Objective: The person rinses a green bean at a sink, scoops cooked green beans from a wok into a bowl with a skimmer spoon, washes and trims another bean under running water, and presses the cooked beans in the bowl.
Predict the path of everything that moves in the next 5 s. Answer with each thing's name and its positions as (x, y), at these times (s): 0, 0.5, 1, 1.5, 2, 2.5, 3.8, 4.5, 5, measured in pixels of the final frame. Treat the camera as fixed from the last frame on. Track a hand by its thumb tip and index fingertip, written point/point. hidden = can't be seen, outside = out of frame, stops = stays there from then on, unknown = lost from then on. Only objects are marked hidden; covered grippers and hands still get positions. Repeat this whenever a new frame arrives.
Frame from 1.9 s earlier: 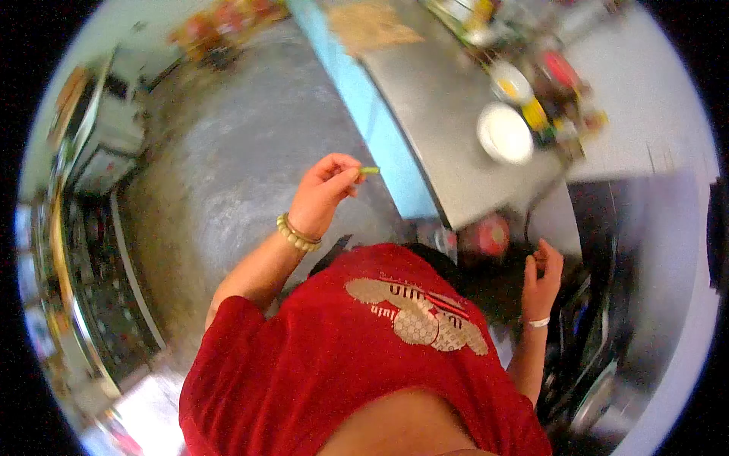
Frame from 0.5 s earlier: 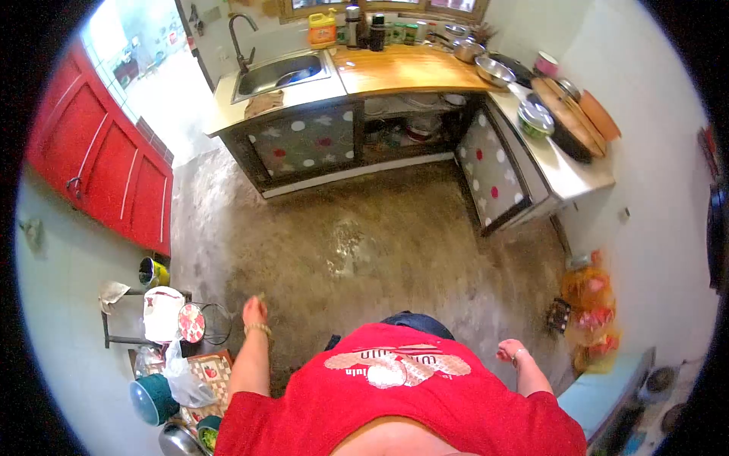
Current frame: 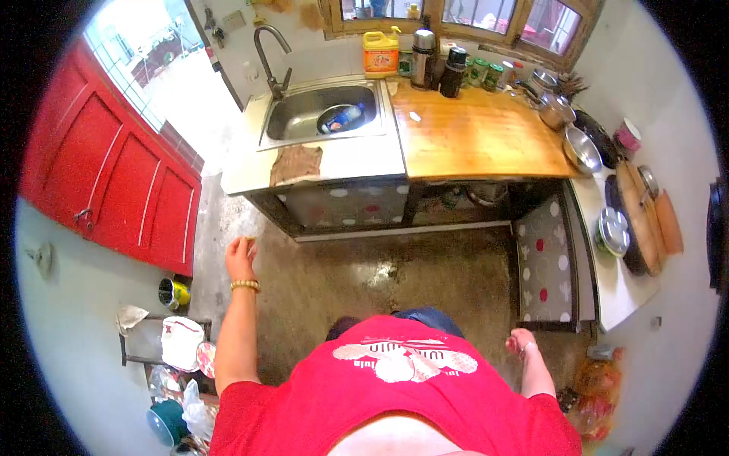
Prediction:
faucet lever handle: (286, 79) (290, 72) (290, 67) (290, 61) hidden hidden (290, 73) (385, 41) hidden
left hand: (242, 239)/(244, 238) (294, 79)/(292, 81) (303, 77)/(300, 78) (300, 66)/(300, 68) (301, 59)/(298, 61) (299, 55)/(296, 57) (290, 83)/(288, 83) (400, 125)/(404, 135) (439, 434)/(420, 446)
right hand: (511, 335)/(511, 337) (484, 309)/(480, 319) (447, 320)/(446, 320) (452, 310)/(451, 309) (442, 322)/(441, 322) (442, 317)/(440, 316) (402, 303)/(401, 304) (354, 371)/(351, 370) (263, 394)/(265, 389)

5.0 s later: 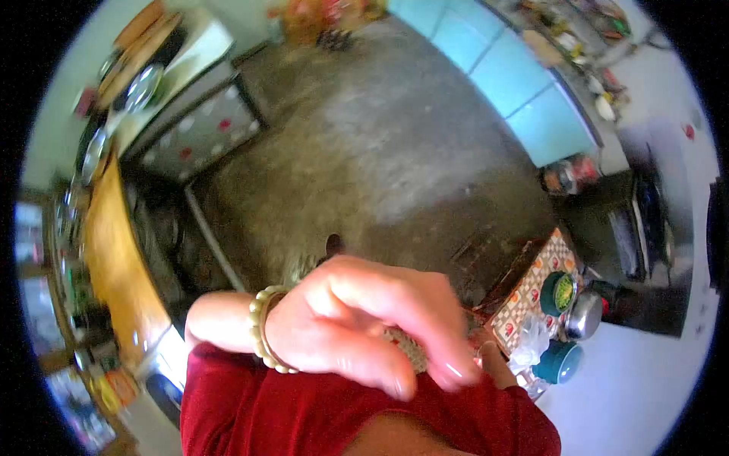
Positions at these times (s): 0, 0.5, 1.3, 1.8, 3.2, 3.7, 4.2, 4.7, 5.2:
left hand: (391, 381)/(425, 370) (378, 149)/(378, 154) (472, 125)/(467, 130) (532, 125)/(527, 127) (548, 159)/(542, 158) (548, 154)/(544, 155) (553, 154)/(547, 154) stops
right hand: (474, 332)/(469, 333) (473, 311)/(470, 318) (573, 248)/(573, 249) (623, 236)/(624, 241) (660, 224)/(661, 226) (657, 220)/(660, 216) (664, 220)/(666, 215) (663, 215)/(662, 213) (659, 209)/(659, 209)

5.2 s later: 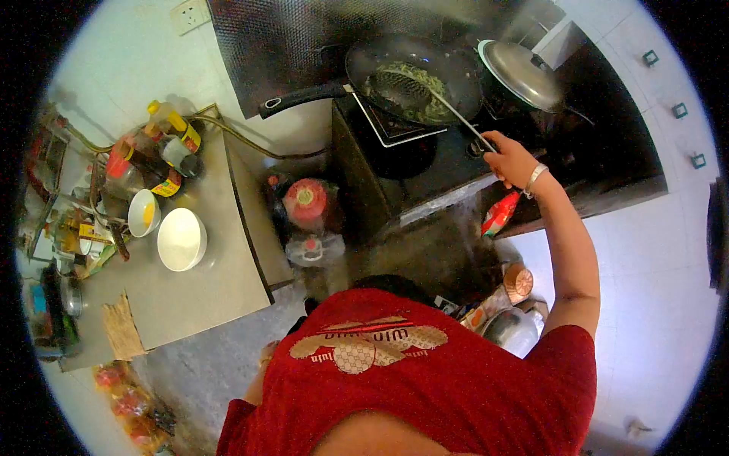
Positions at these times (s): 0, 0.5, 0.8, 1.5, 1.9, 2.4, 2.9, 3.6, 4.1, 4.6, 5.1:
metal skimmer spoon with black handle: (450, 108) (482, 82) (440, 117) (470, 96) (464, 114) (437, 122) (430, 122) (446, 113) (435, 118) (452, 115) (453, 119)
bunch of cooked green beans: (410, 91) (407, 90) (393, 87) (394, 94) (397, 91) (380, 91) (380, 83) (425, 70) (413, 71) (439, 61) (436, 66)
left hand: (279, 340)/(279, 341) (278, 329)/(281, 330) (282, 334)/(280, 336) (278, 329)/(278, 328) (276, 327)/(279, 329) (272, 329)/(275, 327) (272, 325)/(274, 322) (278, 330)/(274, 324) (271, 320)/(274, 324) (274, 328)/(272, 328) (279, 327)/(277, 324)
right hand: (487, 158)/(481, 141) (495, 125)/(499, 124) (460, 127)/(451, 135) (485, 145)/(486, 129) (477, 143)/(480, 145) (468, 130)/(454, 138) (455, 129)/(434, 133) (465, 132)/(461, 137) (464, 143)/(448, 139) (464, 147)/(454, 143) (469, 150)/(458, 144)

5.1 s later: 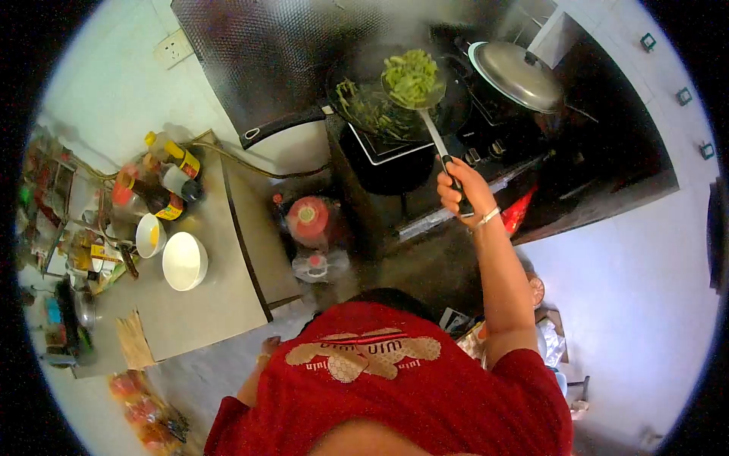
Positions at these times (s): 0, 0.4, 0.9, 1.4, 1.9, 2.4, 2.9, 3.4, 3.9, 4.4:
metal skimmer spoon with black handle: (434, 132) (446, 135) (451, 142) (435, 137) (452, 131) (471, 128) (476, 131) (474, 129) (473, 129) (468, 159)
large white bowl: (185, 261) (185, 261) (185, 261) (183, 263) (145, 366) outside (191, 442) (186, 420) (189, 376) (345, 238)
bunch of cooked green beans: (410, 78) (421, 80) (416, 98) (399, 98) (415, 91) (436, 88) (440, 88) (438, 89) (436, 92) (414, 112)
left hand: (283, 342)/(281, 338) (290, 345)/(287, 343) (270, 353)/(277, 362) (184, 274)/(197, 267) (165, 370)/(156, 355) outside outside (176, 450)/(168, 444) (172, 403)/(153, 388) (308, 246)/(319, 238)
right hand: (450, 165)/(440, 160) (471, 164)/(456, 159) (484, 165)/(467, 162) (478, 163)/(456, 160) (488, 151)/(471, 151) (501, 152)/(490, 150) (504, 153)/(493, 150) (503, 151)/(492, 151) (504, 148)/(492, 148) (523, 196)/(500, 186)

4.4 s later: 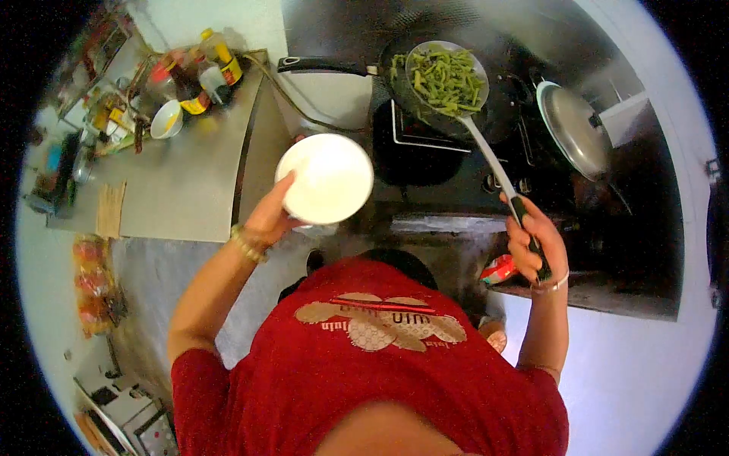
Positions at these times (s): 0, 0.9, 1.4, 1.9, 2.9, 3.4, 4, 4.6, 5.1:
metal skimmer spoon with black handle: (484, 150) (399, 160) (415, 159) (495, 128) (500, 93) (500, 101) (522, 119) (495, 123) (540, 115)
large white bowl: (325, 178) (322, 134) (333, 132) (339, 137) (286, 151) (288, 146) (296, 141) stops
bunch of cooked green beans: (445, 80) (327, 140) (337, 141) (341, 143) (280, 168) (282, 161) stops
bunch of cooked green beans: hidden hidden hidden hidden (455, 86) (455, 86) (469, 94) (455, 78) (513, 79)
left hand: (287, 171)/(306, 174) (286, 133)/(314, 136) (300, 125)/(328, 133) (303, 126)/(333, 133) (242, 173)/(266, 165) (244, 166)/(267, 160) (249, 158)/(271, 154) stops
right hand: (528, 216)/(508, 197) (440, 249)/(438, 210) (450, 250)/(449, 216) (527, 182)/(510, 163) (538, 150)/(532, 121) (543, 154)/(533, 126) (537, 156)/(535, 148) (528, 141)/(512, 143) (554, 142)/(552, 140)

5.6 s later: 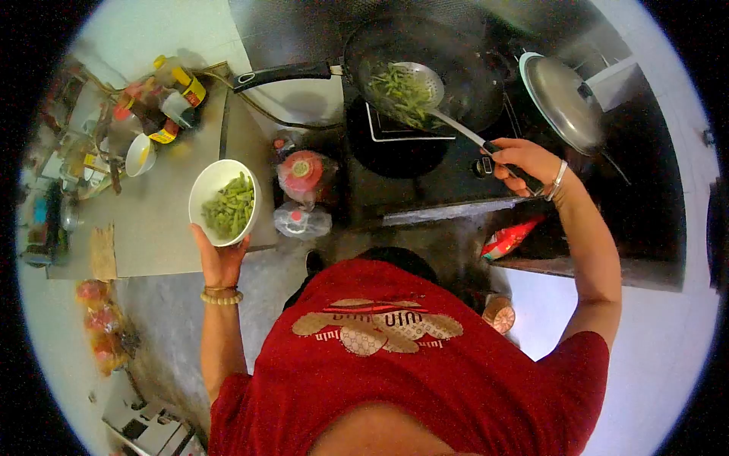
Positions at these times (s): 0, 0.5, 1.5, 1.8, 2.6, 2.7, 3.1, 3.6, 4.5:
metal skimmer spoon with black handle: (461, 129) (451, 128) (461, 121) (454, 116) (461, 95) (456, 94) (449, 90) (450, 72) (458, 92)
large white bowl: (224, 202) (225, 205) (227, 202) (226, 202) (224, 201) (224, 200) (222, 200) (231, 185) (249, 135)
bunch of cooked green beans: (229, 206) (231, 209) (231, 207) (231, 207) (229, 207) (229, 207) (227, 207) (234, 197) (249, 153)
bunch of cooked green beans: (402, 93) (400, 80) (430, 59) (418, 51) (427, 25) (420, 23) (411, 18) outside outside
left hand: (194, 225)/(217, 208) (197, 225)/(218, 208) (193, 224)/(220, 209) (189, 222)/(217, 205) (187, 219)/(217, 203) (185, 217)/(216, 201) (182, 214)/(215, 199) (183, 196)/(225, 183) (183, 136)/(241, 126)
right hand: (497, 157)/(494, 160) (486, 157)/(472, 154) (488, 174)/(475, 162) (485, 172)/(469, 156) (483, 155)/(473, 136) (483, 152)/(473, 136) (478, 147)/(462, 133) (501, 124)/(499, 125) (535, 176)/(510, 161)

